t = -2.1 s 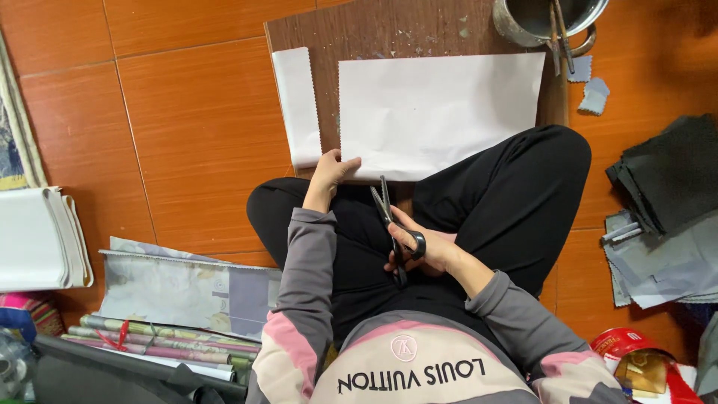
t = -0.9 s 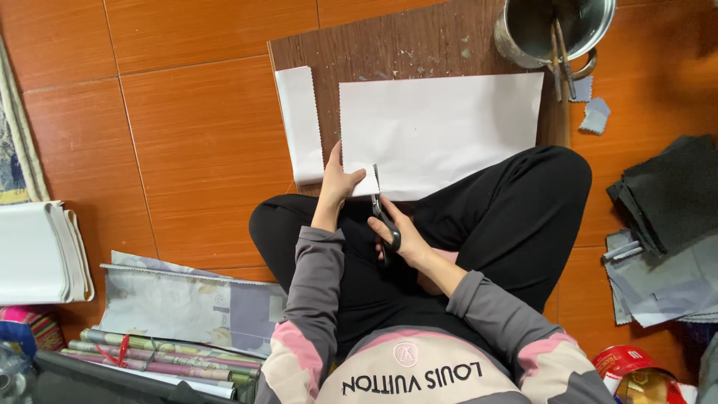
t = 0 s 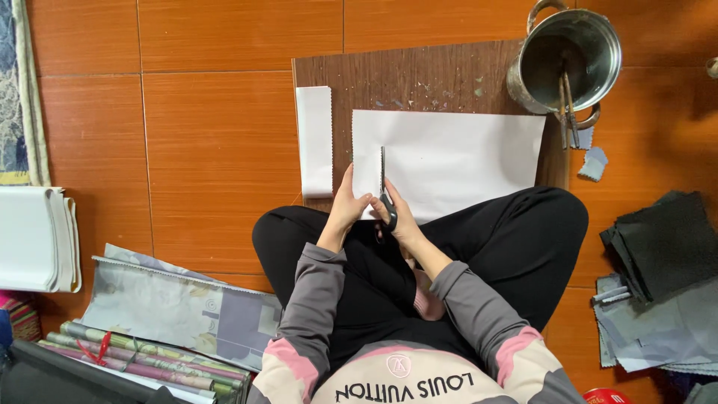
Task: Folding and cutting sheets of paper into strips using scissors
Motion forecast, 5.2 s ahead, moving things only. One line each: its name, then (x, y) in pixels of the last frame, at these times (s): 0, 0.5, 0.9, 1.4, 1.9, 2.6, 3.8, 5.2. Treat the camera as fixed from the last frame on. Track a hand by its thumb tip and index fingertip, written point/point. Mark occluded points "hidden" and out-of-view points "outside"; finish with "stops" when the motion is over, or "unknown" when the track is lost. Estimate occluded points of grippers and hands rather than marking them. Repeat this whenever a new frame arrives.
black-handled pinking scissors: (384, 195) (381, 174) (383, 154) (394, 183) (449, 246) (443, 254) (404, 252) (400, 192)
folded white paper sheet: (444, 163) (444, 166) (447, 164) (456, 175) (456, 175) (451, 178) (447, 164) (441, 164)
left hand: (371, 196)/(353, 162) (372, 197)/(353, 160) (370, 195)/(350, 160) (327, 176)/(303, 148) (382, 195)/(369, 181) (391, 210)/(382, 186) (391, 211)/(376, 191) (388, 198)/(367, 162)
right hand: (369, 197)/(382, 177) (359, 174)/(378, 150) (363, 156)/(385, 135) (381, 196)/(391, 164) (449, 252)/(447, 218) (437, 266)/(433, 228) (392, 257)/(400, 236) (384, 191)/(398, 169)

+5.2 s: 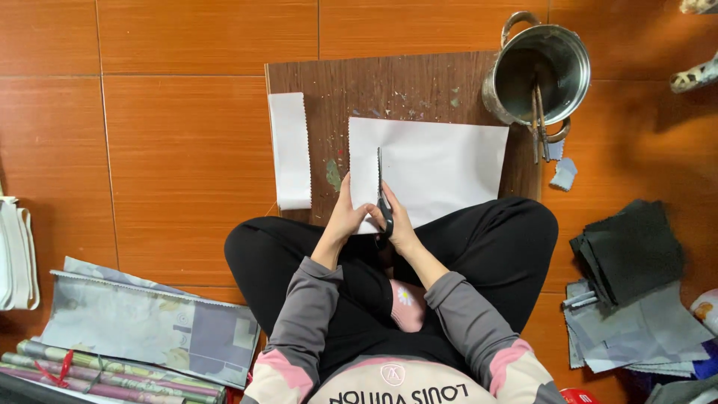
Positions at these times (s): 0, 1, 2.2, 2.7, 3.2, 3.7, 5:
black-handled pinking scissors: (383, 200) (385, 172) (419, 263) (393, 265) (387, 253) (387, 220) (375, 181)
folded white paper sheet: (424, 173) (443, 177) (430, 185) (416, 175) (412, 172) (411, 172) (403, 170)
white paper strip: hidden (327, 160) (292, 152) stops
left hand: (371, 205)/(350, 169) (335, 185)/(307, 157) (389, 217)/(372, 194) (379, 212)/(358, 180) (377, 212)/(357, 183) (378, 208)/(353, 175) (361, 187)/(338, 150)
right hand: (367, 200)/(380, 176) (369, 177)/(387, 148) (412, 274)/(415, 240) (386, 261)/(387, 239) (378, 254)/(385, 235) (378, 218)/(387, 202) (358, 184)/(371, 155)

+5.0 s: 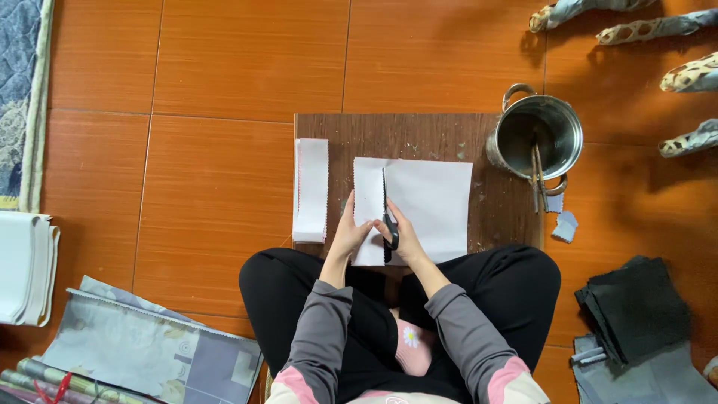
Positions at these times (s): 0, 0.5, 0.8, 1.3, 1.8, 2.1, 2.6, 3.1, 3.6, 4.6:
black-handled pinking scissors: (387, 218) (386, 210) (413, 240) (416, 241) (411, 236) (405, 240) (391, 262) (396, 250) (392, 243) (396, 210)
folded white paper sheet: (413, 210) (425, 214) (425, 214) (427, 215) (408, 195) (394, 184) (389, 179) (405, 193) (400, 201) (408, 216)
white paper strip: hidden (346, 204) (310, 189) stops
left hand: (373, 223)/(354, 188) (349, 216)/(327, 184) (308, 205)/(290, 177) (389, 237)/(385, 233) (382, 229)/(365, 203) (376, 225)/(350, 196) (373, 220)/(344, 194) (389, 232)/(362, 204) (379, 219)/(356, 188) (382, 225)/(362, 191)
right hand: (371, 219)/(384, 194) (373, 214)/(387, 188) (397, 258)/(411, 224) (398, 252)/(423, 236) (397, 253)/(414, 233) (392, 252)/(410, 232) (373, 282)/(384, 246) (384, 252)/(395, 234) (382, 245)/(391, 229) (375, 209)/(393, 187)

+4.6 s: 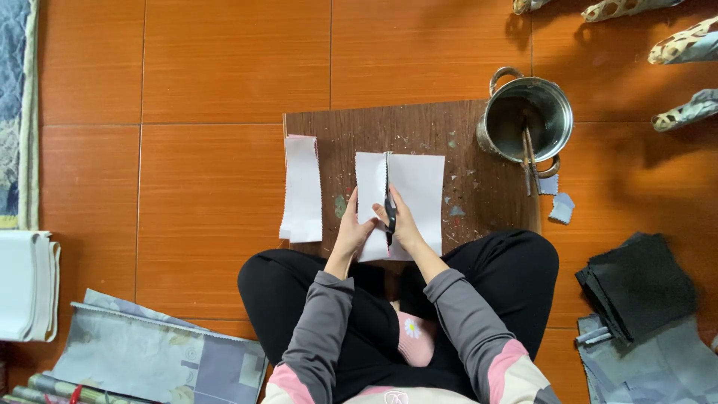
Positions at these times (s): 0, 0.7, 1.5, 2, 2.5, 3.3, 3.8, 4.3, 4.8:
black-handled pinking scissors: (388, 202) (409, 217) (415, 215) (392, 265) (383, 251) (385, 240) (383, 232) (384, 217) (383, 208)
folded white paper sheet: (402, 206) (403, 209) (401, 208) (352, 167) (371, 175) (375, 182) (374, 191) (376, 195) (380, 201)
left hand: (376, 218)/(354, 185) (303, 208)/(278, 177) (398, 239)/(376, 213) (350, 202)/(326, 183) (367, 209)/(342, 189) (371, 216)/(348, 195) (365, 213)/(345, 189) (368, 216)/(350, 190) (369, 221)/(352, 191)
right hand: (367, 201)/(384, 179) (389, 224)/(412, 198) (395, 218)/(415, 203) (381, 282)/(387, 246) (367, 264)/(379, 231) (370, 249)/(383, 225) (370, 241)/(380, 219) (361, 220)/(377, 197) (365, 209)/(383, 186)

